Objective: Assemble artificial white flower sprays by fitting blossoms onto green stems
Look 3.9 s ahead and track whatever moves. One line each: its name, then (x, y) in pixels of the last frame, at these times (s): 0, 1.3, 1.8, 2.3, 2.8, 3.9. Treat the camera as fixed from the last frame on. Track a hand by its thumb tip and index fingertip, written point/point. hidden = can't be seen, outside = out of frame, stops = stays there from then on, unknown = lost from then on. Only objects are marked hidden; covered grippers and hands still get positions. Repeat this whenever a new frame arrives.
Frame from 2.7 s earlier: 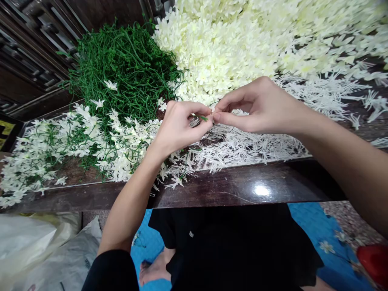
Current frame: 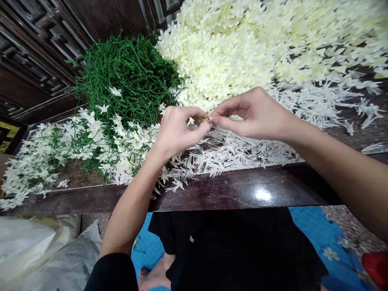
green stem sprig with white blossoms: (203, 120) (196, 113) (197, 114) (197, 117) (199, 116) (186, 105)
left hand: (205, 122)/(209, 124) (196, 115)/(203, 118) (198, 117)/(202, 120) (218, 116)/(208, 122) (212, 116)/(211, 121) (190, 101)/(195, 109)
right hand: (211, 125)/(211, 130) (216, 116)/(215, 122) (212, 122)/(215, 126) (212, 123)/(214, 126) (202, 127)/(218, 126) (216, 108)/(216, 99)

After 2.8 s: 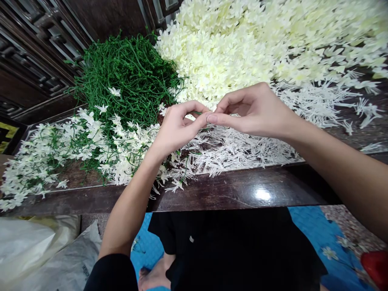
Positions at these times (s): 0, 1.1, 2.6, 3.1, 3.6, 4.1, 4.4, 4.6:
green stem sprig with white blossoms: (198, 116) (185, 105) (202, 115) (202, 117) (201, 114) (202, 113) stops
left hand: (211, 116)/(210, 121) (189, 101)/(194, 109) (205, 122)/(203, 111) (206, 123)/(202, 107) (208, 119)/(204, 112) (202, 114)/(198, 111) (199, 116)/(206, 108) (203, 112)/(205, 112)
right hand: (201, 128)/(217, 126) (215, 108)/(215, 99) (210, 119)/(211, 117) (205, 124)/(217, 125) (206, 122)/(211, 120) (208, 121)/(210, 121) (209, 117)/(208, 119) (209, 117)/(208, 119)

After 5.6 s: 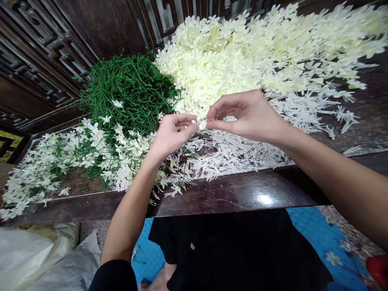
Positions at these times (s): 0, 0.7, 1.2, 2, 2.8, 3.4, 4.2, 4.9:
right hand: (206, 127)/(207, 124) (204, 126)/(207, 123) (204, 124)/(207, 122) (201, 127)/(206, 125) (204, 126)/(211, 123) (203, 124)/(211, 123) (203, 124)/(211, 121) (197, 142)/(196, 111)

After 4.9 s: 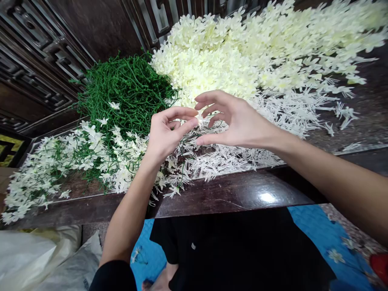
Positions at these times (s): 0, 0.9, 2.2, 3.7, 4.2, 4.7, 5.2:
left hand: (199, 122)/(198, 117) (194, 119)/(187, 96) (197, 120)/(198, 116) (193, 120)/(198, 128) (193, 120)/(199, 124) (194, 122)/(200, 129) (188, 125)/(200, 128)
right hand: (193, 143)/(192, 111) (195, 122)/(205, 118) (195, 127)/(203, 124) (202, 122)/(199, 128) (202, 120)/(200, 126) (200, 125)/(200, 128) (195, 127)/(206, 131)

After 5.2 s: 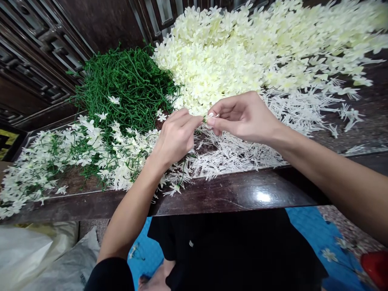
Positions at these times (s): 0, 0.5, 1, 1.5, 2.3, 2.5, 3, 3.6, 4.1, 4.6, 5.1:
green stem sprig with white blossoms: (204, 119) (183, 100) (174, 103) (177, 119) (182, 123) (180, 122) (187, 116) (189, 116) stops
left hand: (191, 122)/(203, 126) (183, 103)/(187, 106) (187, 109)/(182, 108) (186, 123)/(183, 125) (181, 126)/(182, 126) (182, 124)/(184, 124) (195, 121)/(192, 124) (193, 116)/(197, 121) (197, 123)/(191, 127) (199, 121)/(196, 122) (199, 120)/(191, 125)
right hand: (198, 125)/(209, 129) (201, 136)/(209, 132) (202, 145)/(200, 144) (203, 145)/(207, 148) (205, 127)/(201, 130) (206, 126)/(200, 130) (205, 121)/(204, 124) (204, 118)/(203, 126) (204, 121)/(205, 128) (203, 122)/(204, 132) (203, 121)/(203, 132)

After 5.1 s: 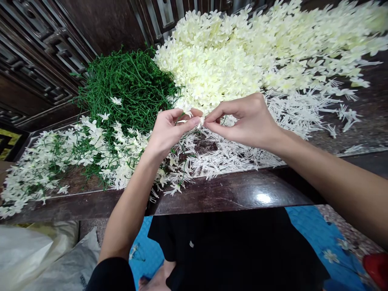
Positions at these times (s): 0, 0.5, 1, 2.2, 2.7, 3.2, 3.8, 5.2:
left hand: (200, 120)/(191, 125) (200, 122)/(196, 123) (207, 125)/(196, 125) (208, 123)/(203, 127) (213, 123)/(194, 125) (217, 124)/(197, 126) (215, 122)/(197, 126) (201, 126)/(196, 121)
right hand: (204, 121)/(203, 132) (204, 120)/(203, 128) (203, 122)/(201, 127) (206, 121)/(200, 129) (201, 121)/(199, 126) (202, 121)/(198, 127) (198, 125)/(199, 124) (204, 121)/(207, 123)

